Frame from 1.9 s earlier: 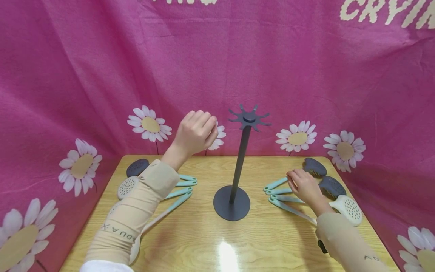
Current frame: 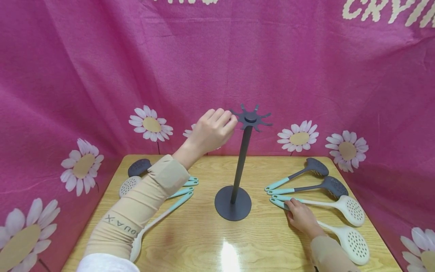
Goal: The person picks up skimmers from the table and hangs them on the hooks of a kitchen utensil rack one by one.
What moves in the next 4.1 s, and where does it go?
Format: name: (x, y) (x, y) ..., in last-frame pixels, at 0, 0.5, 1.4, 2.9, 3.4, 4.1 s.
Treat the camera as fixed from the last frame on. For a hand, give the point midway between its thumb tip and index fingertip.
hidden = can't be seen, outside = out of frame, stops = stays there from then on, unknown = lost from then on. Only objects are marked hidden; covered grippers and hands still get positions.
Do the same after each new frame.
white skimmer with mint handle: (326, 227) (325, 226) (326, 194) (288, 148) (285, 148) (272, 151)
right hand: (286, 205) (286, 204) (297, 173) (282, 131) (278, 131) (269, 134)

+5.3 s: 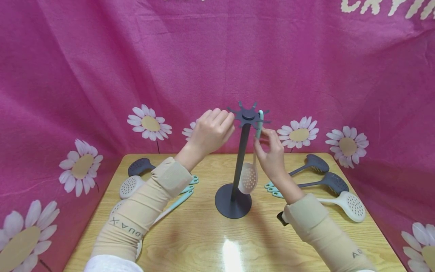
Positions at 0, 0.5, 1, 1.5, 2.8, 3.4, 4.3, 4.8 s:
right hand: (258, 135) (257, 134) (258, 134) (265, 141) (285, 183) (289, 192) stops

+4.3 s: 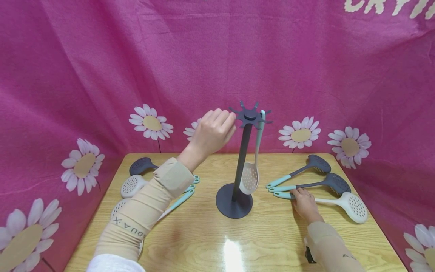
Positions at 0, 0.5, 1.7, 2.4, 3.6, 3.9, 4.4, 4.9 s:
white skimmer with mint handle: (323, 201) (323, 201) (325, 195) (318, 182) (296, 163) (291, 159) (282, 159) (274, 159)
right hand: (292, 194) (292, 194) (295, 183) (295, 169) (289, 145) (285, 141) (277, 141) (271, 141)

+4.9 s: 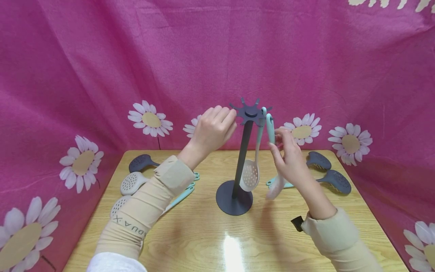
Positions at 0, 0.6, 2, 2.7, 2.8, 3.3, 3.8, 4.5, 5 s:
white skimmer with mint handle: (276, 157) (268, 158) (261, 158) stops
right hand: (272, 139) (266, 139) (262, 139) (279, 144) (280, 148) (286, 165) (289, 176) (287, 181) (286, 184)

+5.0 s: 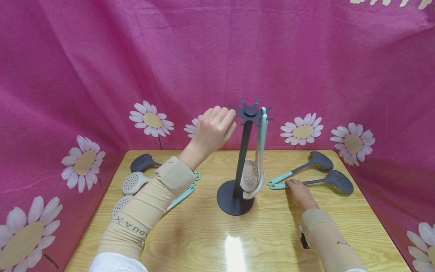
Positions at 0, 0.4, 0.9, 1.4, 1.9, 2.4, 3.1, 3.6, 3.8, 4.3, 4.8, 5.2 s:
dark gray skimmer with mint handle: (314, 181) (315, 184) (315, 185) (315, 184) (316, 181) (310, 175) (298, 170) (289, 167) (286, 166) (274, 167) (265, 167) (260, 167)
right hand: (288, 184) (288, 185) (289, 186) (291, 185) (289, 177) (289, 164) (288, 152) (282, 149) (280, 148) (270, 148) (262, 150) (257, 148)

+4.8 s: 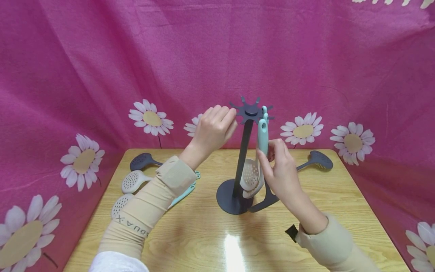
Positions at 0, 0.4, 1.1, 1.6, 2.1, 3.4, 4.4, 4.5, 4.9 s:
dark gray skimmer with mint handle: (266, 166) (260, 166) (254, 165) (252, 163) stops
left hand: (235, 116) (234, 116) (234, 116) (235, 116) (235, 116) (223, 167) (224, 188) stops
right hand: (263, 149) (258, 148) (255, 146) (253, 146) (256, 146) (268, 181) (248, 197) stops

